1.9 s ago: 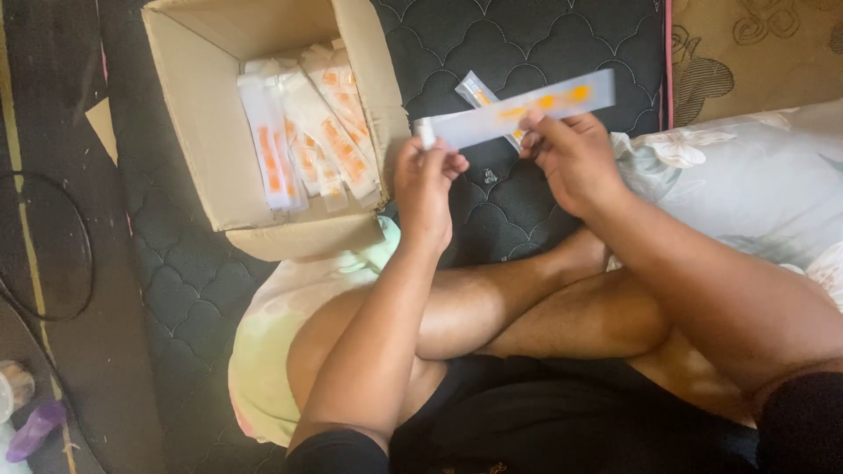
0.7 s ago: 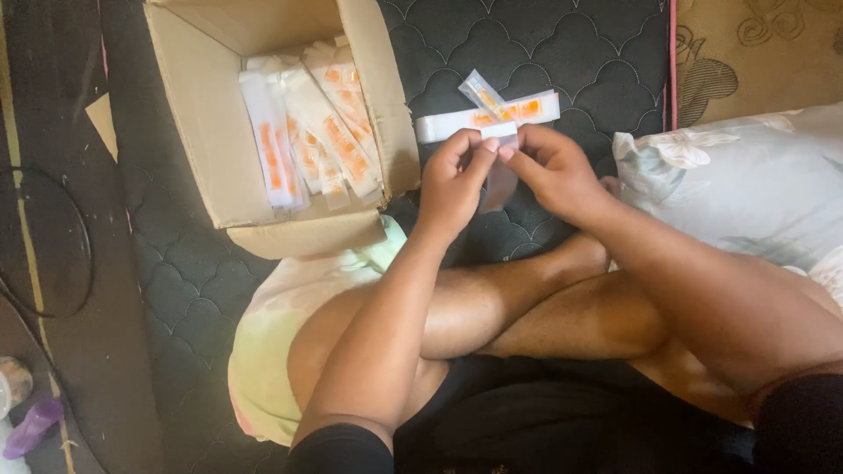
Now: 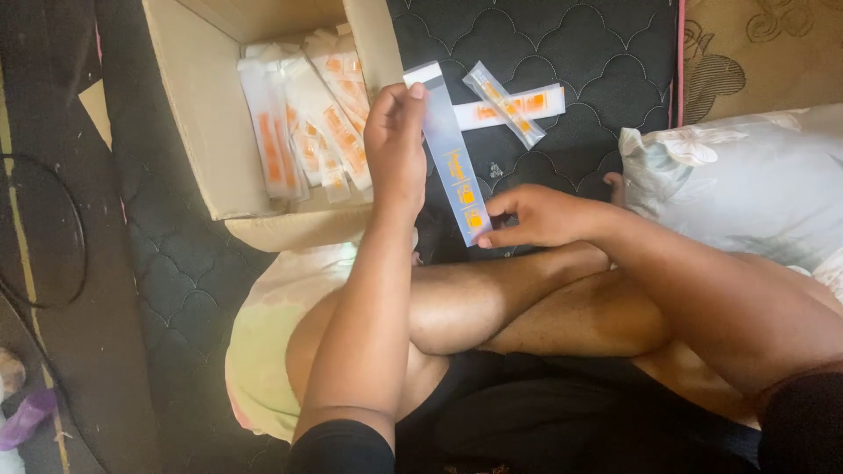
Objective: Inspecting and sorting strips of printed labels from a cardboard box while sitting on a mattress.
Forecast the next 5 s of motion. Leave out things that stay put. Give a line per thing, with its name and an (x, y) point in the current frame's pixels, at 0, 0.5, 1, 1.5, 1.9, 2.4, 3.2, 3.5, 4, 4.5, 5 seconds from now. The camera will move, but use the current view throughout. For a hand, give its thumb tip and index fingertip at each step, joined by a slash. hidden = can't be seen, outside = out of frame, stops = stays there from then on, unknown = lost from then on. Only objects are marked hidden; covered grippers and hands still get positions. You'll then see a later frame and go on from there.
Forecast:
translucent strip with orange print: (448, 155) (454, 155) (579, 101) (535, 80) (518, 83) (504, 107) (493, 182) (479, 192) (473, 199) (534, 135) (530, 160)
left hand: (417, 88)/(423, 108) (422, 89)/(433, 90) (509, 140)/(517, 151) (442, 130)/(449, 138) (422, 118)/(430, 119) (430, 106)/(442, 108) (460, 119)/(469, 130) (445, 111)/(452, 122) (453, 106)/(462, 114) (495, 148)/(492, 148) (472, 172)/(463, 166)
right hand: (482, 245)/(470, 244) (477, 241)/(471, 248) (513, 133)/(500, 147) (593, 79)/(575, 80) (595, 76)/(576, 81) (574, 91)/(601, 54) (496, 184)/(491, 187) (487, 242)/(482, 243) (472, 254)/(461, 256) (508, 156)/(505, 156) (518, 176)/(524, 185)

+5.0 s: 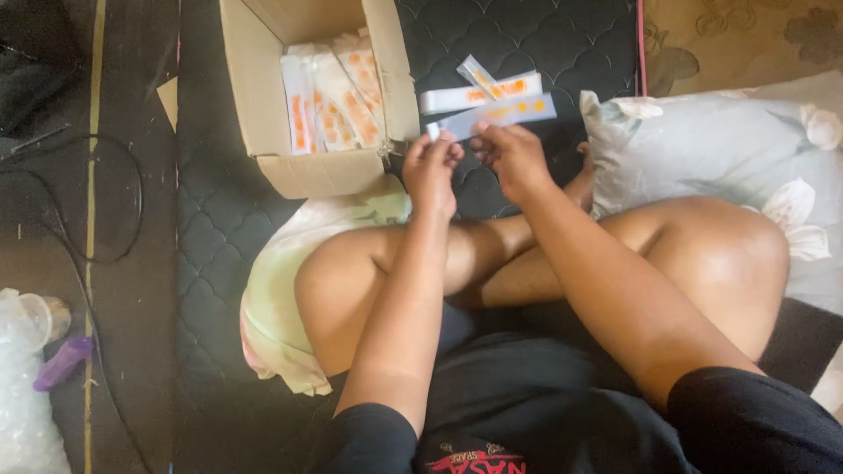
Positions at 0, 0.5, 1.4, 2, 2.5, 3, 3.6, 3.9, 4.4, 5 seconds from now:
translucent strip with orange print: (491, 117) (459, 127) (457, 130) (458, 124) (462, 118) (461, 107) (481, 127) (474, 120) (445, 116) (441, 125)
left hand: (449, 133)/(442, 130) (408, 146)/(407, 146) (406, 148)/(405, 148) (405, 144)/(403, 142) (409, 138)/(406, 136) (426, 140)/(422, 133) (461, 140)/(450, 136) (435, 140)/(431, 138) (398, 139)/(399, 142) (394, 137)/(397, 143)
right hand: (480, 123)/(487, 134) (522, 113)/(510, 115) (524, 120)/(512, 118) (523, 114)/(515, 112) (525, 108)/(518, 105) (495, 119)/(491, 125) (462, 144)/(463, 151) (464, 134)/(467, 137) (510, 104)/(505, 105) (505, 114)/(507, 102)

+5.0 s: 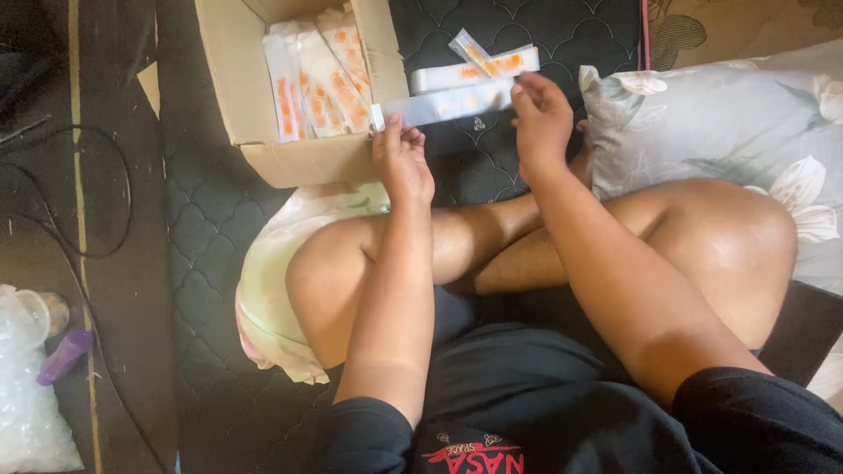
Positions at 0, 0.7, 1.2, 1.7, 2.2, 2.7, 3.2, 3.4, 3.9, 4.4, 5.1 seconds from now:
translucent strip with orange print: (445, 104) (452, 134) (427, 112) (428, 113) (489, 104) (474, 106) (465, 86) (467, 83) (467, 84) (468, 80) (474, 137)
left hand: (394, 119)/(397, 126) (445, 100)/(442, 113) (410, 58)/(410, 71) (415, 54)/(418, 66) (444, 129)/(451, 136) (424, 134)/(434, 138) (389, 127)/(396, 127) (389, 122)/(395, 123) (392, 120)/(390, 117) (392, 117)/(390, 113) (444, 114)/(449, 118)
right hand: (517, 90)/(520, 76) (465, 122)/(461, 134) (450, 168)/(459, 177) (446, 186)/(461, 197) (452, 131)/(450, 145) (470, 117)/(466, 122) (519, 82)/(512, 81) (519, 79)/(512, 84) (520, 81)/(514, 80) (519, 78)/(516, 77) (479, 104)/(473, 113)

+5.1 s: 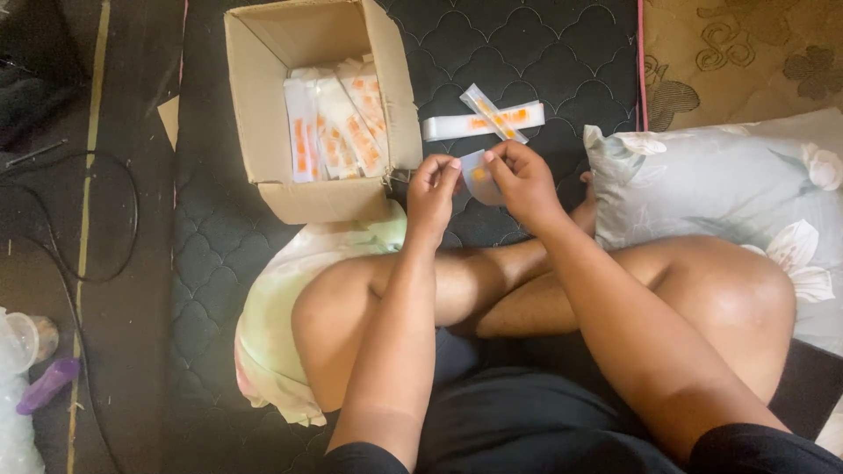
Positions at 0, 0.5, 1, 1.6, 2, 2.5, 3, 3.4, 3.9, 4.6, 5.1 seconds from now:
translucent strip with orange print: (485, 184) (452, 181) (427, 185) (473, 144) (475, 146) (465, 132) (473, 123) (495, 150) (507, 145) (460, 129) (462, 126)
left hand: (457, 161)/(462, 165) (431, 149)/(436, 152) (392, 127)/(396, 130) (408, 145)/(430, 142) (448, 171)/(442, 163) (398, 160)/(400, 158) (409, 161)/(407, 154) (443, 162)/(443, 168) (457, 167)/(453, 160) (404, 160)/(401, 155) (407, 158)/(403, 154)
right hand: (491, 154)/(485, 162) (460, 189)/(457, 189) (453, 242)/(454, 242) (468, 171)/(470, 187) (466, 166)/(467, 177) (529, 127)/(522, 128) (539, 121)/(528, 123) (468, 162)/(469, 165) (474, 168)/(483, 162) (538, 120)/(535, 120) (541, 120)/(539, 121)

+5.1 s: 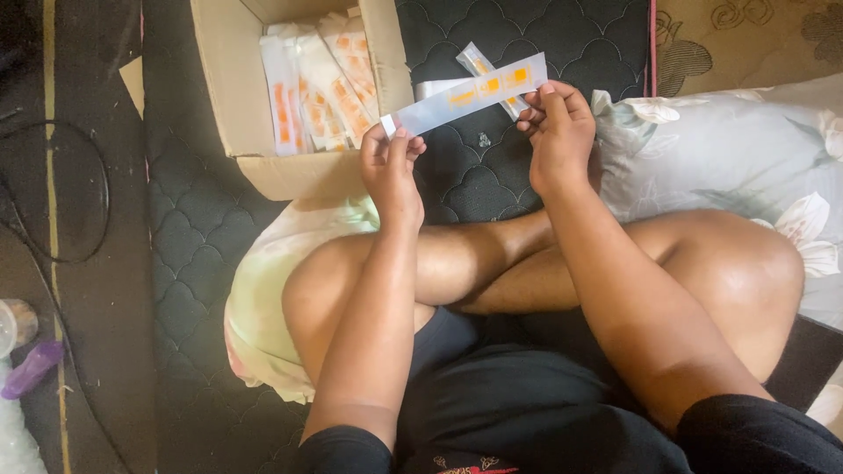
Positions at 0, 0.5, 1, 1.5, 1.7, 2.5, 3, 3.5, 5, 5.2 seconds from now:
translucent strip with orange print: (464, 96) (469, 92) (477, 72) (484, 86) stops
short narrow orange-printed plastic packet: (493, 79) (493, 79) (493, 79) (493, 79) (493, 79) (519, 66) (489, 87) (485, 72) stops
translucent strip with orange print: hidden hidden hidden hidden hidden hidden hidden hidden (397, 78) (475, 112)
left hand: (401, 131)/(397, 126) (405, 128)/(401, 124) (413, 108)/(398, 89) (489, 147)/(467, 107) (478, 144)/(459, 102) (475, 140)/(457, 103) (476, 142)/(458, 104) (378, 54)/(388, 57) (346, 68)/(368, 74) (444, 107)/(435, 108)
right hand: (547, 88)/(544, 89) (550, 87)/(548, 86) (546, 58)/(549, 66) (538, 84)/(537, 88) (540, 85)/(538, 88) (532, 104)/(550, 80) (501, 128)/(508, 108) (421, 75)/(413, 62) (416, 113)/(407, 87) (503, 136)/(493, 110)

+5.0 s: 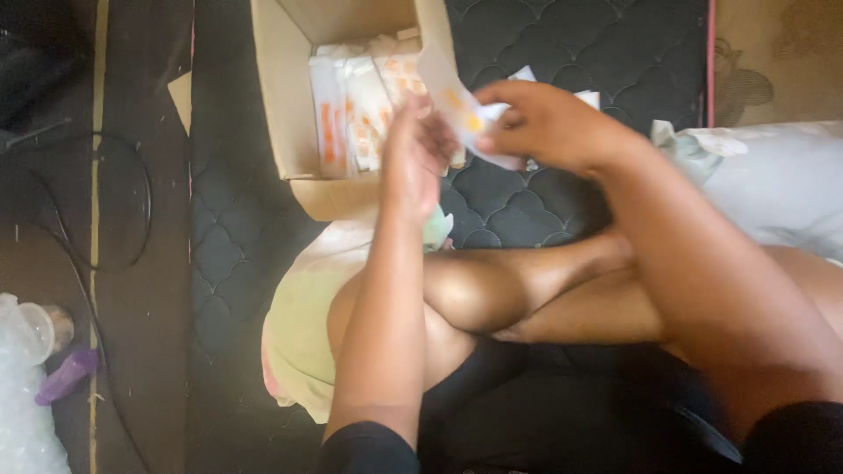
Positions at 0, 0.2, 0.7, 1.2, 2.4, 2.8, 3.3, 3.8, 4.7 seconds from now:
translucent strip with orange print: (460, 108) (535, 142) (522, 132) (529, 140) (518, 124) (518, 154) (509, 185) (486, 172) (574, 131)
left hand: (409, 98)/(427, 102) (503, 137)/(491, 136) (510, 144)/(499, 145) (504, 154)/(501, 157) (472, 138)/(468, 139) (504, 140)/(502, 140) (499, 135)/(500, 145) (467, 118)/(470, 123) (517, 161)/(527, 169)
right hand: (479, 144)/(468, 116) (567, 168)/(554, 140) (514, 162)/(532, 167) (517, 153)/(518, 157) (592, 122)/(582, 111) (548, 131)/(546, 128) (515, 165)/(516, 183) (508, 249)/(509, 251) (526, 153)/(523, 175)

